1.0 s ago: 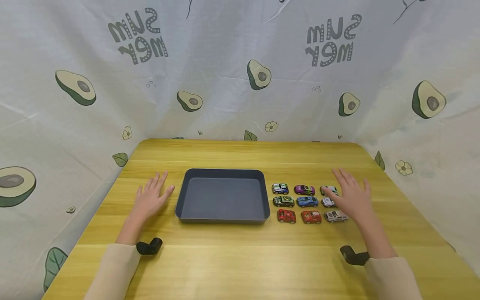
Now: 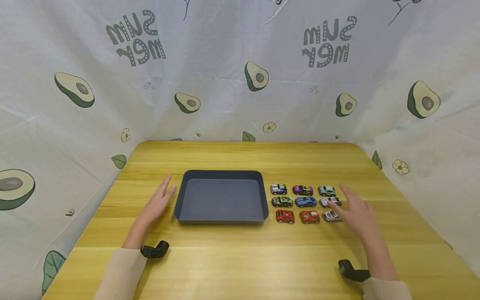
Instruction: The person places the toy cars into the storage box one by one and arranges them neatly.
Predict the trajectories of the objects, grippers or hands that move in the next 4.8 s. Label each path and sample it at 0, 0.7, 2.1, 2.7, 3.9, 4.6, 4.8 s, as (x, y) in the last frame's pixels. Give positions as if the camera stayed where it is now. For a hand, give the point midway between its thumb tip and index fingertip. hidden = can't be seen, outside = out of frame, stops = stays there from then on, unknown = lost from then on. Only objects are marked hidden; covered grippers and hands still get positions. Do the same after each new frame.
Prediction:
white and pink toy car: (333, 217) (333, 217) (334, 215) (336, 208) (315, 201) (300, 196) (295, 195)
left hand: (179, 180) (191, 183) unknown
right hand: (345, 193) (346, 209) (346, 218) (348, 211) (326, 203) (311, 198) (305, 197)

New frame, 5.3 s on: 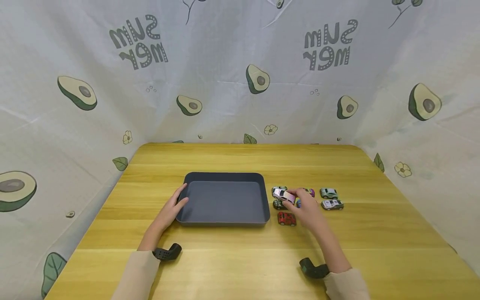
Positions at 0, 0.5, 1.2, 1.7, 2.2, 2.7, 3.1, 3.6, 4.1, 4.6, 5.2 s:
white and pink toy car: (284, 196) (275, 195) (256, 198) (242, 201) (233, 207) (218, 211) (213, 214) (210, 216) stops
right hand: (295, 198) (285, 198) (266, 201) (252, 204) (242, 210) (225, 214) (220, 216) (218, 219) (218, 219) (222, 212) (246, 201)

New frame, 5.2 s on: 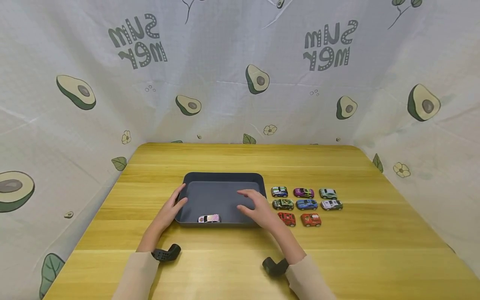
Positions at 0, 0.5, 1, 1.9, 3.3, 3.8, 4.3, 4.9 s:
white and black toy car: (331, 204) (331, 204) (331, 204) (331, 204) (334, 208) (331, 204) (322, 200) (295, 193)
right hand: (246, 201) (274, 196) (301, 195) (334, 202) (343, 208) (339, 204) (330, 200) (303, 193)

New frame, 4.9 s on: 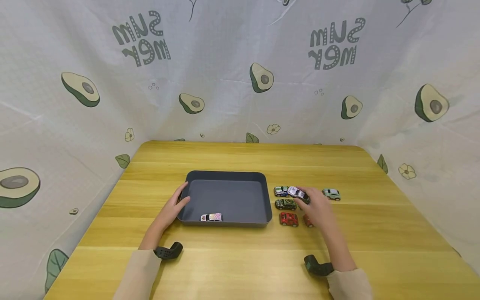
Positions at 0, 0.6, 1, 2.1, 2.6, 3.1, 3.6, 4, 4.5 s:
white and black toy car: (299, 194) (266, 183) (249, 187) (214, 202) (212, 205) stops
right hand: (306, 194) (272, 185) (255, 189) (219, 205) (217, 207) (215, 207) (217, 205) (225, 204) (241, 198)

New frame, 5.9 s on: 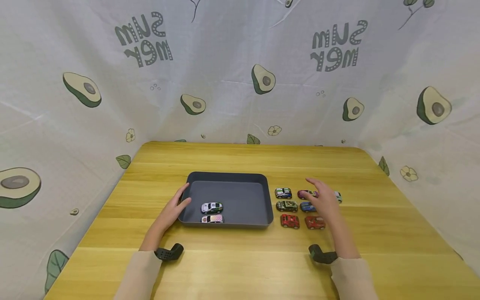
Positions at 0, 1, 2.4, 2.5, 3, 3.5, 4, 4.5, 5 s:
mint green toy car: (335, 196) (335, 196) (332, 197) (331, 197) (331, 200) (331, 201) (324, 195) (305, 192) (284, 186)
right hand: (314, 187) (343, 190) (339, 197) (339, 198) (337, 199) (339, 202) (332, 195) (312, 191) (292, 187)

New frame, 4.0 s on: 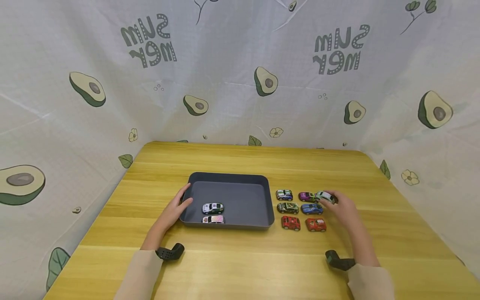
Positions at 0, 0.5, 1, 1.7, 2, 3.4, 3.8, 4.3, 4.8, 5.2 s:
mint green toy car: (325, 197) (306, 193) (286, 187) (260, 184) (252, 185) (218, 195) (214, 197) stops
right hand: (333, 197) (313, 193) (293, 188) (267, 186) (258, 186) (222, 195) (217, 196) (215, 196) (216, 195) (219, 194)

